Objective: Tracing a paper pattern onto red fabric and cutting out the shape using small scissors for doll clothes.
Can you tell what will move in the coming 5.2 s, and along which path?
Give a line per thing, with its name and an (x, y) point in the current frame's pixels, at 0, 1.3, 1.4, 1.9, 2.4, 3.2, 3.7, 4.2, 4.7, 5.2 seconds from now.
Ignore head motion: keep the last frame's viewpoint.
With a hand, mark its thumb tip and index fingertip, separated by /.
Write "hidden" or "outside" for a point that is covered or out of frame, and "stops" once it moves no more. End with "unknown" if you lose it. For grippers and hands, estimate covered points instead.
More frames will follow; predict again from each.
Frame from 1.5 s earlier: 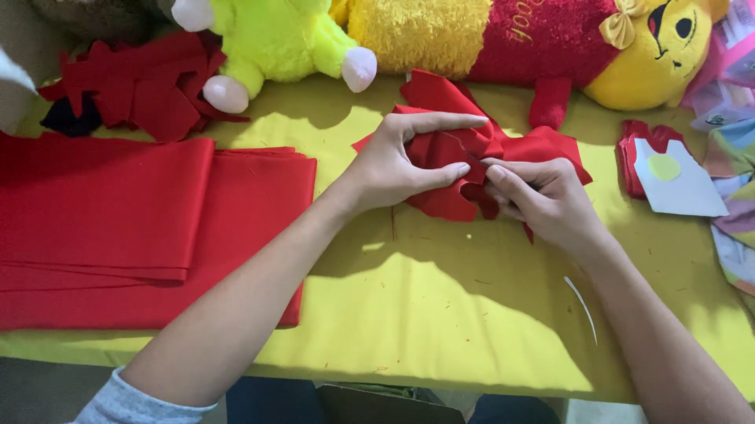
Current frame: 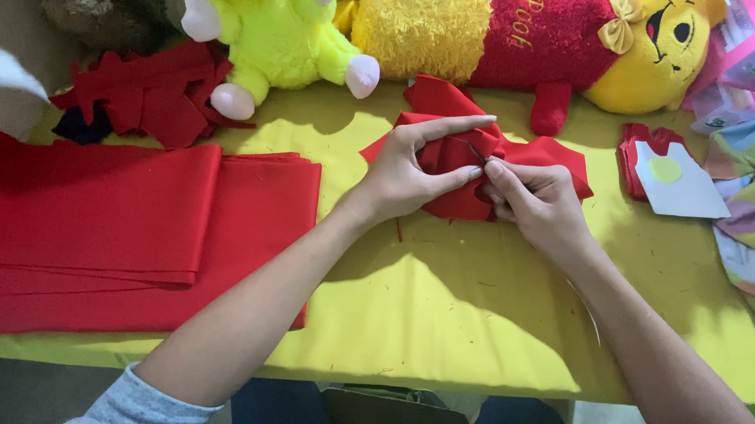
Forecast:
small thread snip scissors: (485, 160) (487, 164) (487, 166) (484, 178) (484, 181) (492, 171) (484, 183) stops
red vest-shaped fabric cutout: (458, 188) (450, 191) (450, 193) (448, 200) (447, 204) (450, 189) (441, 212) stops
left hand: (483, 173)/(495, 114) (473, 170)/(482, 121) (473, 171)/(482, 122) (467, 185)/(483, 137) (470, 191)/(489, 141) (467, 165)/(473, 119) (459, 181)/(483, 140) (460, 182)/(480, 134) (462, 185)/(483, 138) (462, 192)/(485, 141)
right hand: (493, 169)/(479, 159) (499, 176)/(484, 163) (501, 176)/(484, 164) (497, 185)/(483, 199) (493, 186)/(498, 220) (504, 173)/(493, 198) (494, 186)/(510, 223) (496, 187)/(499, 224) (495, 191)/(512, 228) (488, 190)/(502, 224)

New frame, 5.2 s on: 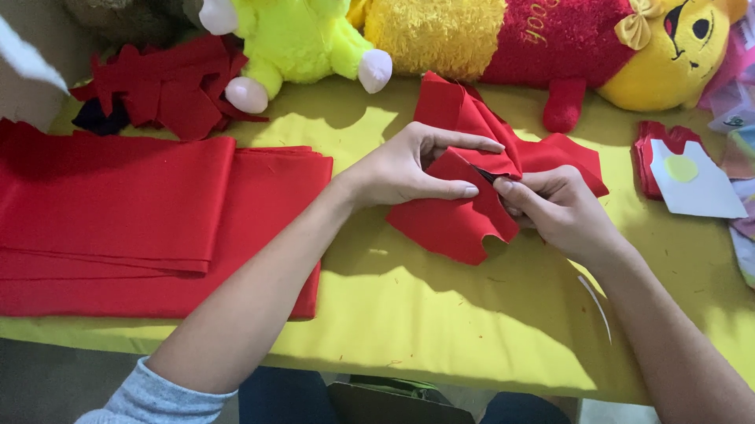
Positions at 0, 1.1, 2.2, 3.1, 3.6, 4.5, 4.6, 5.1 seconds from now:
small thread snip scissors: (491, 178) (489, 181) (486, 179) (485, 178) (485, 179) (485, 174) (500, 207) (495, 229)
red fabric sheet with jagged edge: (512, 141) (504, 136) (503, 135) (503, 134) (503, 134) (547, 168) stops
red vest-shaped fabric cutout: (455, 211) (454, 221) (456, 227) (455, 227) (455, 229) (443, 153) (441, 143) (510, 155)
left hand: (474, 188)/(498, 138) (481, 202)/(509, 143) (481, 209)/(513, 146) (480, 211)/(515, 143) (481, 212)/(517, 140) (448, 104)/(451, 68) (438, 88)/(441, 69) (491, 157)/(484, 106)
right hand: (500, 187)/(513, 222) (497, 189)/(506, 225) (495, 187)/(508, 225) (494, 188)/(498, 220) (492, 187)/(501, 222) (491, 180)/(488, 174) (501, 175)/(488, 191) (531, 162)/(528, 177)

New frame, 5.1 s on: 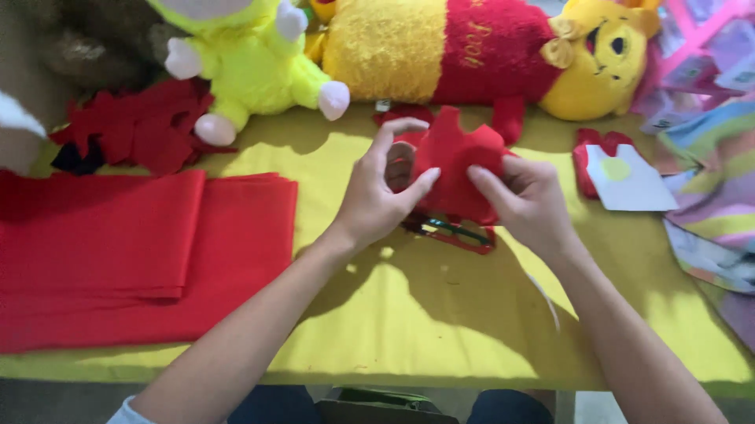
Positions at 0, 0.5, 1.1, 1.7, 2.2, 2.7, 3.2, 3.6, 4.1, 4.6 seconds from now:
red vest-shaped fabric cutout: (458, 167) (437, 205) (424, 207) (424, 207) (424, 207) (435, 194) (538, 205) (641, 154) (619, 165) (609, 164)
white paper vest pattern: (626, 180) (621, 179) (621, 180) (624, 236) (630, 248) (633, 254) stops
left hand: (435, 171)/(424, 127) (429, 204)/(435, 143) (593, 223)/(595, 190) (609, 278)/(593, 275) (628, 308)/(631, 280) (435, 223)/(422, 165) (544, 182)/(542, 179) (624, 143)/(619, 156) (605, 158)/(602, 138) (602, 162)/(590, 147)
right hand: (474, 173)/(473, 187) (620, 214)/(619, 185) (635, 213)/(640, 192) (666, 253)/(667, 254) (676, 259)/(678, 266) (451, 217)/(468, 201) (572, 185)/(568, 180) (678, 136)/(674, 133) (651, 148)/(650, 148) (644, 152)/(652, 150)

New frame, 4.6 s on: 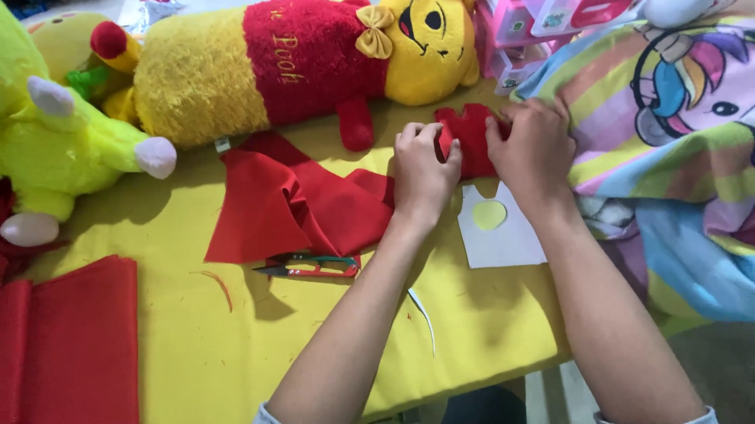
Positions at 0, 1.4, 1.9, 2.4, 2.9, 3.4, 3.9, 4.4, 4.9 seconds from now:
small thread snip scissors: (311, 266) (311, 266) (311, 266) (311, 266) (306, 261) (374, 189) (370, 180) (371, 175) (373, 198)
red fabric sheet with jagged edge: (297, 206) (297, 206) (297, 206) (297, 206) (319, 202) (280, 205) (290, 195) (297, 192) (300, 230)
red vest-shaped fabric cutout: (468, 141) (455, 127) (458, 135) (463, 145) (459, 157) stops
left hand: (454, 144)/(442, 131) (448, 150)/(442, 121) (448, 149)/(446, 134) (428, 158)/(423, 134) (213, 231)/(222, 212) (205, 291)/(223, 226) (220, 236)/(218, 218) (246, 248)/(258, 244) (169, 239)/(174, 237)
right hand: (490, 122)/(500, 117) (451, 125)/(454, 119) (462, 126)/(466, 116) (471, 115)/(466, 117) (319, 279)/(322, 271) (337, 233)/(370, 214) (334, 204)/(360, 201) (326, 188)/(360, 196) (328, 208)/(347, 232)

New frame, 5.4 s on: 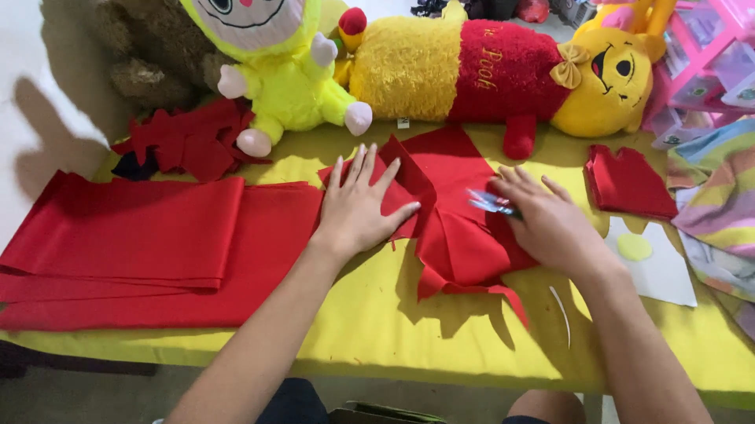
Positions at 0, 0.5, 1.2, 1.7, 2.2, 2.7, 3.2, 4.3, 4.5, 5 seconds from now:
small thread snip scissors: (498, 205) (536, 175) (530, 171) (601, 89) (550, 142) (588, 84) (565, 166) (498, 188) (487, 216) (485, 213)
red fabric sheet with jagged edge: (448, 212) (457, 208) (468, 222) (486, 158) (463, 187) (473, 164) (477, 161) (473, 178) stops
left hand: (415, 207)/(396, 165) (449, 243)/(441, 181) (430, 258)/(437, 237) (399, 171)/(391, 184) (412, 126)/(401, 141) (417, 136)/(398, 118) (434, 222)/(414, 183) (448, 223)/(445, 175) (449, 230)/(444, 169) (454, 248)/(448, 174)
right hand: (509, 216)/(491, 178) (521, 183)/(502, 188) (505, 171)/(475, 174) (571, 76)/(530, 65) (531, 136)/(508, 143) (554, 90)/(523, 86) (544, 166)/(525, 193) (504, 194)/(485, 164) (478, 217)/(491, 153) (486, 220)/(483, 195)

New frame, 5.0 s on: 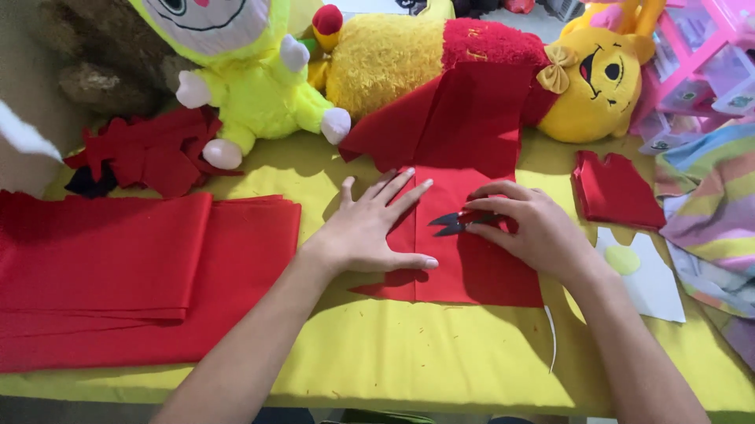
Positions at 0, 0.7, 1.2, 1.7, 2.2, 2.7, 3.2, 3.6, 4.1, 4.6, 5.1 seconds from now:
small thread snip scissors: (470, 221) (476, 209) (532, 180) (503, 191) (508, 188) (507, 118) (482, 135) (495, 133) (467, 151) (450, 219) (503, 207)
red fabric sheet with jagged edge: (460, 188) (460, 188) (454, 189) (449, 213) (450, 213) (486, 224) (476, 223) (481, 219) (437, 200) (464, 194) (458, 194)
left hand: (436, 267)/(430, 185) (375, 190)/(372, 182) (387, 209)/(386, 201) (410, 318)/(456, 278) (357, 177)/(368, 164) (427, 362)/(399, 410) (423, 199)/(396, 181) (408, 192)/(388, 157) (365, 157)/(360, 153) (421, 215)/(405, 176) (420, 215)/(407, 171)
right hand: (470, 233)/(467, 207) (475, 220)/(487, 204) (527, 180)/(541, 177) (503, 195)/(500, 193) (527, 207)/(531, 199) (529, 102)/(529, 110) (500, 145)/(501, 128) (474, 153)/(479, 131) (474, 166)/(473, 149) (459, 227)/(442, 191) (525, 221)/(522, 199)

